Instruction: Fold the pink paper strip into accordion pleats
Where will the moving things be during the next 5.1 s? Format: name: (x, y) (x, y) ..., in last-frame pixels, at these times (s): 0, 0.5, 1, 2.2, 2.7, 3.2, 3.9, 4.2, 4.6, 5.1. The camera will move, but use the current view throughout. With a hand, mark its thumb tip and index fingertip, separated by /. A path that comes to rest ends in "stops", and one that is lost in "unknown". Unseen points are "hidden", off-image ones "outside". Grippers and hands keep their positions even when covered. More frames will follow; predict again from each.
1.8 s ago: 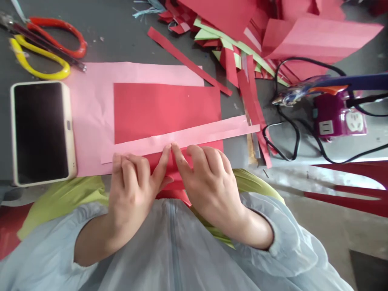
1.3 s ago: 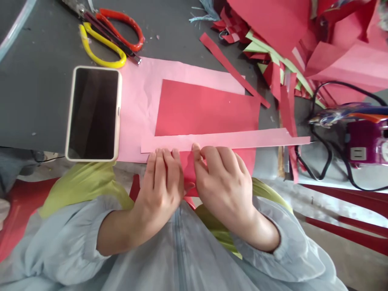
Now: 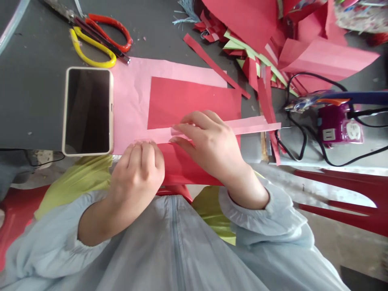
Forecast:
folded pink paper strip: (203, 131) (204, 131) (207, 132) (198, 143) (203, 135) (234, 143) (276, 113) (276, 117) (269, 135) (247, 142)
left hand: (149, 157)/(159, 148) (150, 163)/(158, 144) (126, 136)/(116, 166) (153, 159)/(155, 174) (178, 152)/(166, 146) (179, 149)/(188, 133) (174, 133)/(171, 126) (175, 140)/(174, 128) (178, 141)/(181, 129) (189, 141)/(179, 122)
right hand: (176, 134)/(175, 134) (173, 135)/(169, 132) (176, 130)/(179, 130) (184, 150)/(200, 142) (189, 146)/(202, 142) (200, 142)/(193, 146) (197, 130)/(178, 116) (192, 135)/(176, 121) (202, 137)/(179, 129) (202, 141)/(180, 140)

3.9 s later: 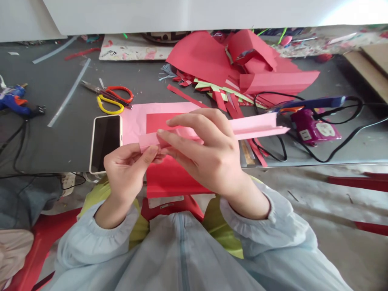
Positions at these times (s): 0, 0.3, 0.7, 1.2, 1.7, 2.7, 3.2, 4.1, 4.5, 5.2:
folded pink paper strip: (206, 133) (206, 135) (205, 144) (193, 149) (184, 152) (189, 151) (187, 151) (185, 151) stops
left hand: (156, 149)/(155, 146) (157, 153)/(156, 147) (159, 153)/(158, 147) (163, 153)/(156, 143) (162, 155)/(162, 153) (165, 155)/(166, 152) (163, 154)/(164, 157) (160, 153)/(158, 153) (162, 155)/(164, 155) (161, 157)/(162, 154)
right hand: (168, 146)/(156, 140) (164, 149)/(157, 143) (169, 149)/(160, 147) (171, 152)/(160, 153) (170, 152)/(160, 156) (175, 150)/(167, 158) (175, 150)/(165, 160) (171, 154)/(158, 157) (176, 153)/(159, 156) (178, 153)/(160, 157)

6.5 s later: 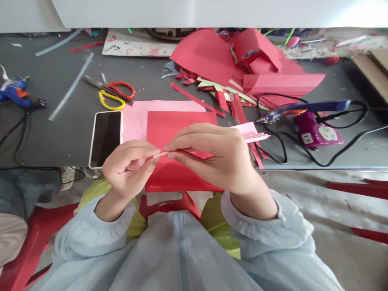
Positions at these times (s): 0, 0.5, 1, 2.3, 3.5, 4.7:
folded pink paper strip: (194, 148) (204, 144) (203, 144) (198, 143) (194, 146) (190, 147)
right hand: (169, 153)/(166, 156) (176, 152)/(169, 157) (174, 151)/(168, 156) (177, 148)/(173, 150) (173, 151)/(167, 154) (179, 152)/(178, 150)

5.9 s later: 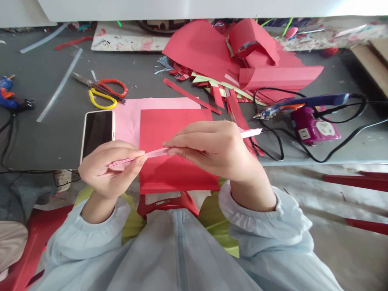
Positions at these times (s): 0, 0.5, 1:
folded pink paper strip: (179, 148) (179, 150) (169, 151)
left hand: (145, 154)/(144, 155) (145, 157)/(142, 158) (153, 158)/(151, 149)

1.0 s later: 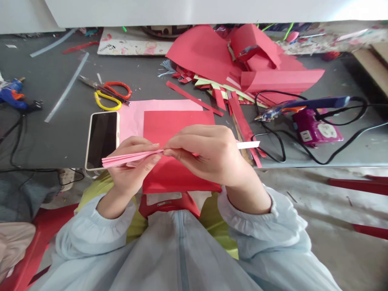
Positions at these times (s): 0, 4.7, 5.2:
folded pink paper strip: (173, 150) (145, 154) (142, 157)

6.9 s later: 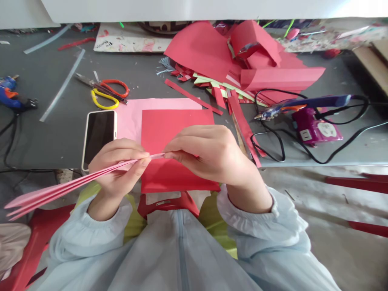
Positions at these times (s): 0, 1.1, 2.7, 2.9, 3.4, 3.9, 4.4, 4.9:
folded pink paper strip: (118, 167) (106, 170) (100, 175) (98, 172) (95, 174) (92, 172) (90, 173) (87, 172)
left hand: (149, 158)/(149, 157) (150, 158)/(150, 157) (158, 161)/(155, 155) (153, 157)/(152, 154) (151, 158)/(151, 156) (158, 160)/(153, 154) (150, 157)/(148, 156) (154, 158)/(152, 155)

